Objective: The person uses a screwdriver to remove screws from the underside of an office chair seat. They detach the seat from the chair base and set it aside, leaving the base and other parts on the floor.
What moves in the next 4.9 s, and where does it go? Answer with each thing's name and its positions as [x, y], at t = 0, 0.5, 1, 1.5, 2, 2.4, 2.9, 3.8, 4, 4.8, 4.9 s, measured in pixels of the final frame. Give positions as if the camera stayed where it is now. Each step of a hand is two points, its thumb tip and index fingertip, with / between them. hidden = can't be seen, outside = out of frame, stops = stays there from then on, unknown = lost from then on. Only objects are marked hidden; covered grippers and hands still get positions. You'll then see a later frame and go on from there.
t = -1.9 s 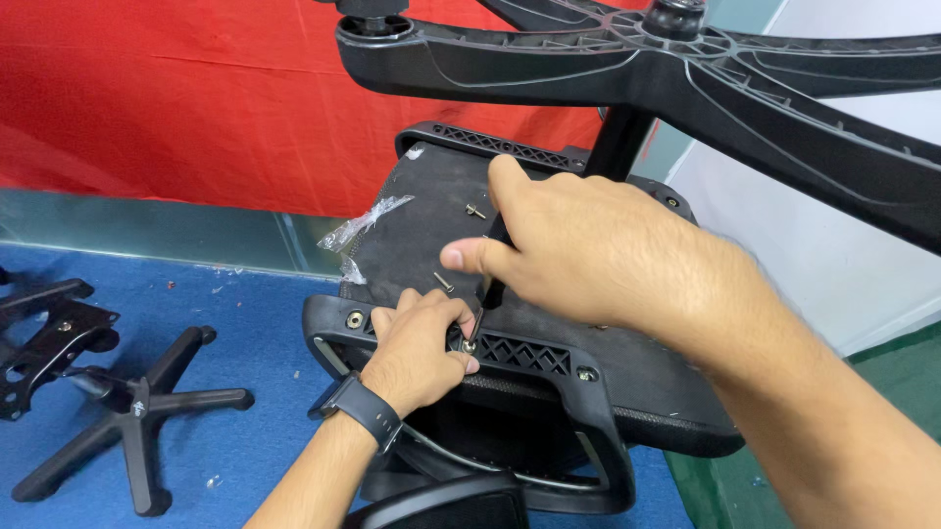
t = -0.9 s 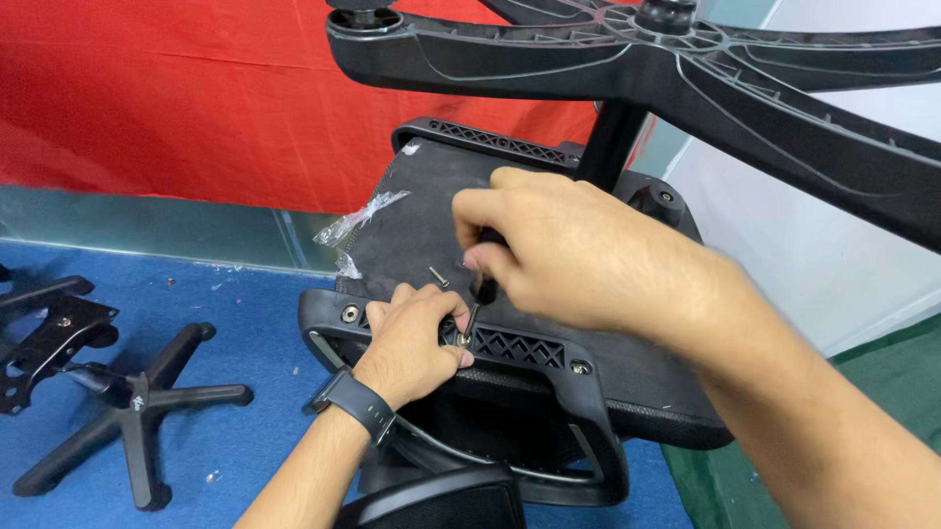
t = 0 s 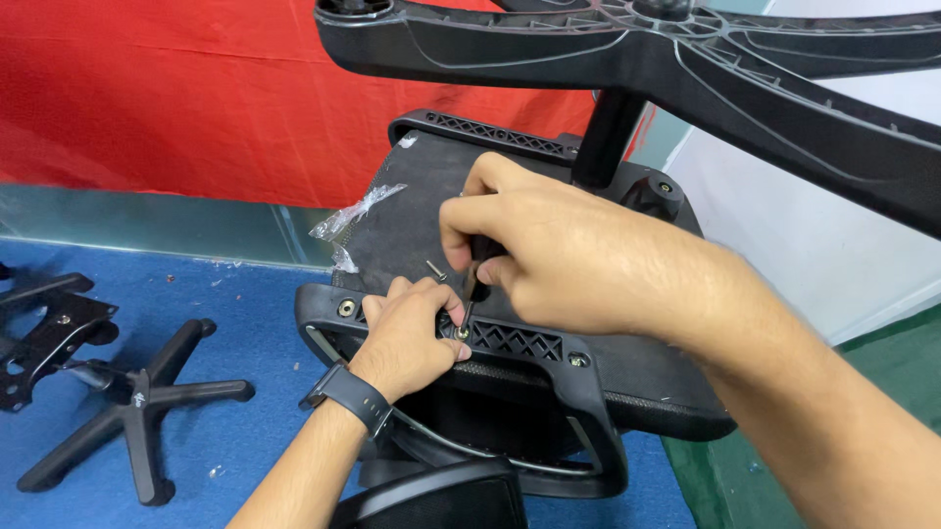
right hand: [477, 287]/[468, 270] [475, 279]/[449, 236] [483, 290]/[437, 225] [466, 298]/[430, 246] [466, 256]/[482, 193] [488, 295]/[483, 275] [475, 288]/[446, 234] [507, 296]/[481, 284] [475, 267]/[492, 209] [495, 283]/[481, 272] [492, 286]/[478, 269]

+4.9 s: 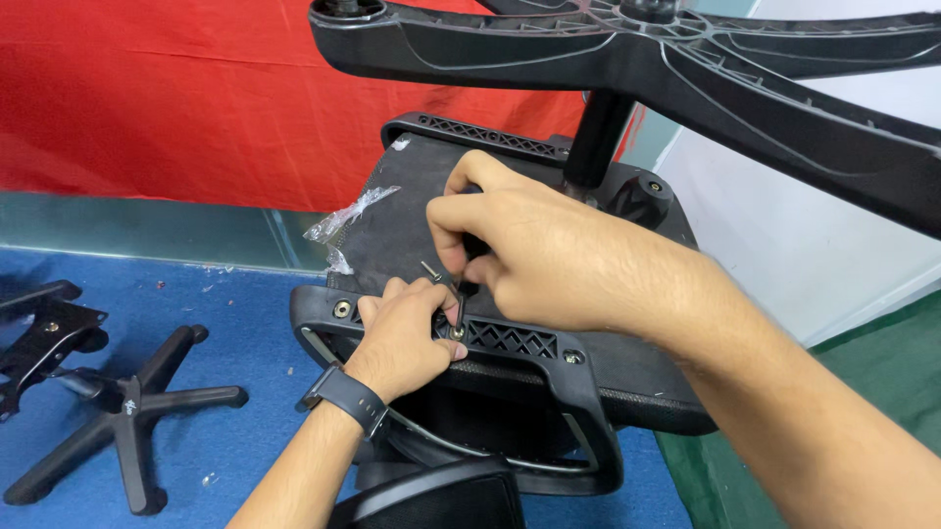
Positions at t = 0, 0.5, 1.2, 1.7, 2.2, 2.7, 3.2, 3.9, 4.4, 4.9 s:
right hand: [479, 284]/[465, 267] [483, 280]/[464, 264] [440, 260]/[435, 202] [420, 261]/[426, 181] [444, 245]/[447, 188] [436, 252]/[455, 196] [442, 266]/[434, 200] [465, 237]/[516, 216] [447, 274]/[448, 219] [474, 273]/[468, 248]

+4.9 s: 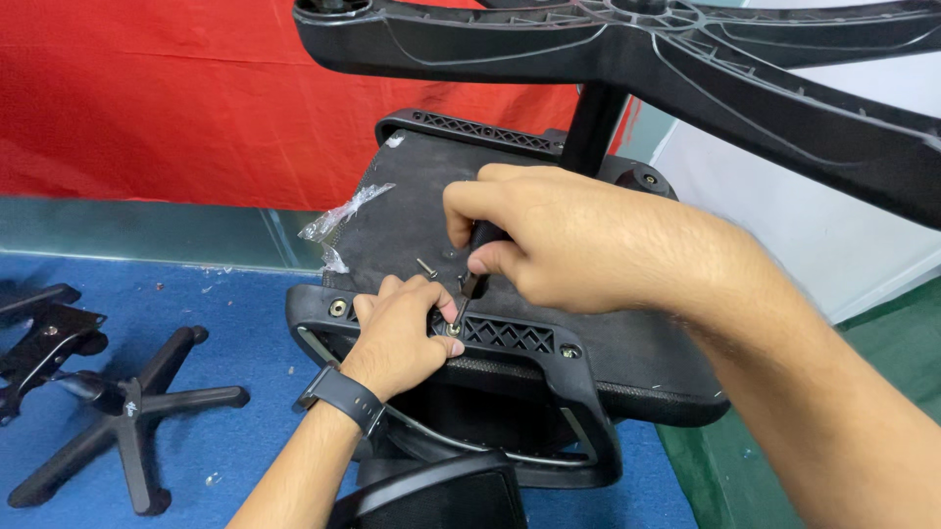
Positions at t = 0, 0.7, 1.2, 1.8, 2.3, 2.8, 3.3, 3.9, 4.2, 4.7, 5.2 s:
black-handled screwdriver: [473, 278] [478, 272] [468, 276] [464, 275] [470, 271] [487, 265] [499, 267] [487, 266] [483, 275] [484, 273] [500, 271]
metal screw with washer: [454, 328] [454, 326] [453, 327] [451, 328] [461, 327] [472, 322] [473, 326] [480, 327] stops
left hand: [462, 354]/[448, 324] [463, 352]/[449, 321] [460, 353]/[449, 322] [464, 354]/[449, 325] [470, 357]/[458, 326] [481, 346]/[466, 318] stops
right hand: [468, 270]/[462, 245] [483, 267]/[441, 209] [476, 294]/[451, 259] [466, 281]/[443, 248] [442, 256]/[455, 198] [467, 233]/[503, 215] [494, 228]/[550, 210] [470, 244]/[499, 185] [500, 286]/[470, 270] [499, 290]/[477, 276] [522, 271]/[491, 252]

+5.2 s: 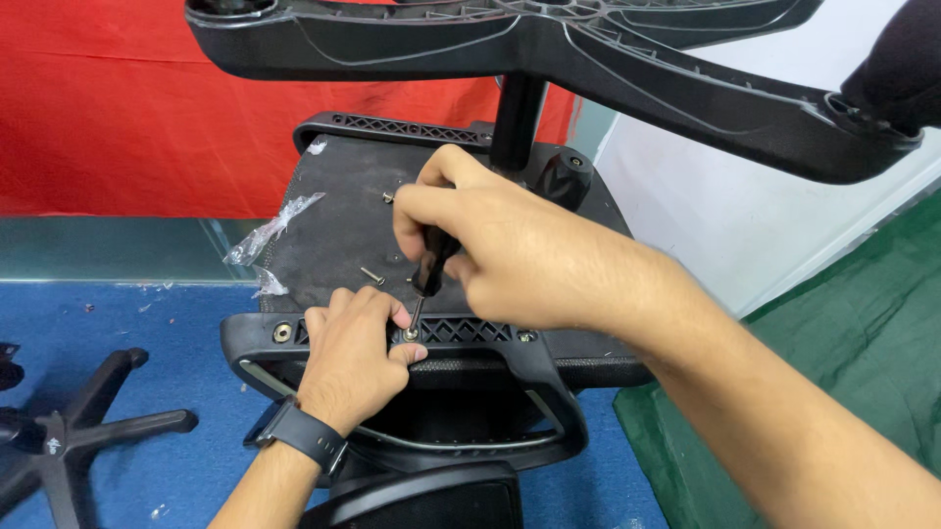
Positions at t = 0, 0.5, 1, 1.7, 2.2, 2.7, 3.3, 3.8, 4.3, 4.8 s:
black-handled screwdriver: [428, 276] [424, 273] [434, 271] [426, 271] [442, 279] [477, 307] [479, 347] [512, 322] [507, 321] [513, 307]
metal screw with washer: [412, 334] [411, 334] [410, 333] [412, 333] [411, 333] [416, 328] [421, 327] [411, 322] [400, 303] [389, 284]
left hand: [424, 353]/[406, 321] [425, 353]/[411, 300] [426, 354]/[411, 305] [427, 354]/[413, 307] [430, 353]/[419, 305] [427, 351]/[415, 317] [421, 345]/[418, 317] [423, 330]/[404, 319] [416, 324]/[393, 325] [388, 293]/[375, 291]
right hand: [451, 274]/[417, 257] [412, 255]/[413, 170] [421, 236]/[442, 217] [408, 238]/[453, 223] [430, 256]/[448, 237] [487, 301]/[500, 276] [492, 377]/[500, 340] [548, 318]/[544, 319] [556, 309]/[546, 320] [567, 303]/[554, 311]

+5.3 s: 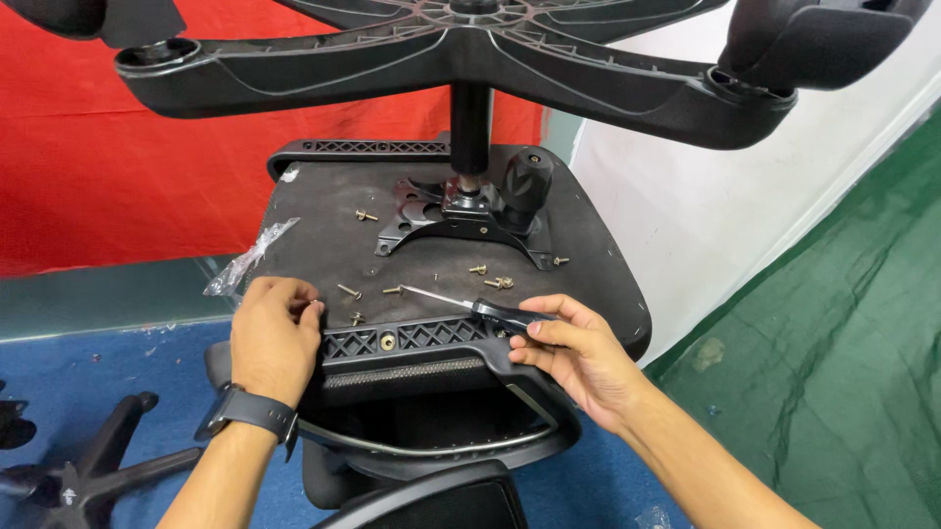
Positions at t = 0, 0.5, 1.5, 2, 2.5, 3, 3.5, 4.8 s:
black-handled screwdriver: [488, 310] [535, 298] [557, 313] [541, 311] [527, 311] [525, 302] [524, 301] [522, 292]
black office chair: [437, 256] [437, 259] [446, 266] [439, 269] [443, 271] [443, 270] [444, 270] [454, 274]
left hand: [316, 303]/[311, 297] [321, 305]/[319, 298] [307, 289]/[305, 282] [450, 339]/[439, 316] [478, 417]/[466, 326] [471, 410]/[467, 332] stops
right hand: [535, 325]/[527, 309] [585, 300]/[583, 286] [585, 290]/[606, 250] [553, 289]/[574, 245] [529, 302]/[555, 245] [529, 287]/[558, 232] [528, 283]/[557, 228] [524, 271]/[547, 213]

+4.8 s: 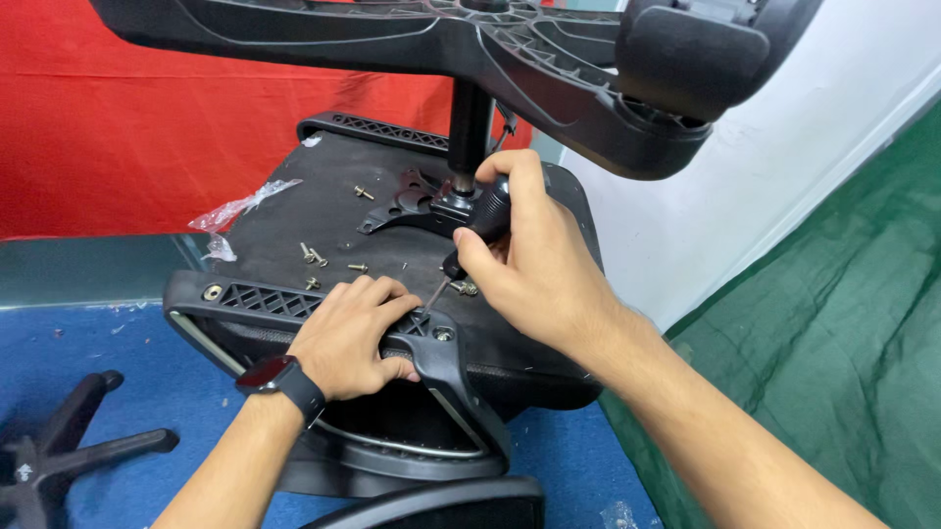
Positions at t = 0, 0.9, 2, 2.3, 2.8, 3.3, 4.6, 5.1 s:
black-handled screwdriver: [462, 257] [476, 256] [446, 249] [440, 250] [456, 237] [474, 239] stops
metal screw with washer: [443, 335] [450, 335] [451, 322] [455, 313] [458, 304] [465, 306] stops
black office chair: [407, 244] [415, 242] [397, 230] [396, 226] [391, 224] stops
left hand: [415, 378]/[419, 302] [421, 379]/[425, 301] [429, 367]/[424, 296] [439, 357]/[428, 289] [445, 350]/[431, 286] [455, 346]/[440, 286] [452, 359]/[442, 288] [447, 366]/[456, 283]
right hand: [465, 236]/[491, 180] [460, 250]/[492, 202] [418, 237]/[442, 194] [433, 249]/[420, 226] [432, 199]/[457, 165] [474, 229]/[473, 198] [467, 215]/[513, 197] [476, 240]/[448, 202]

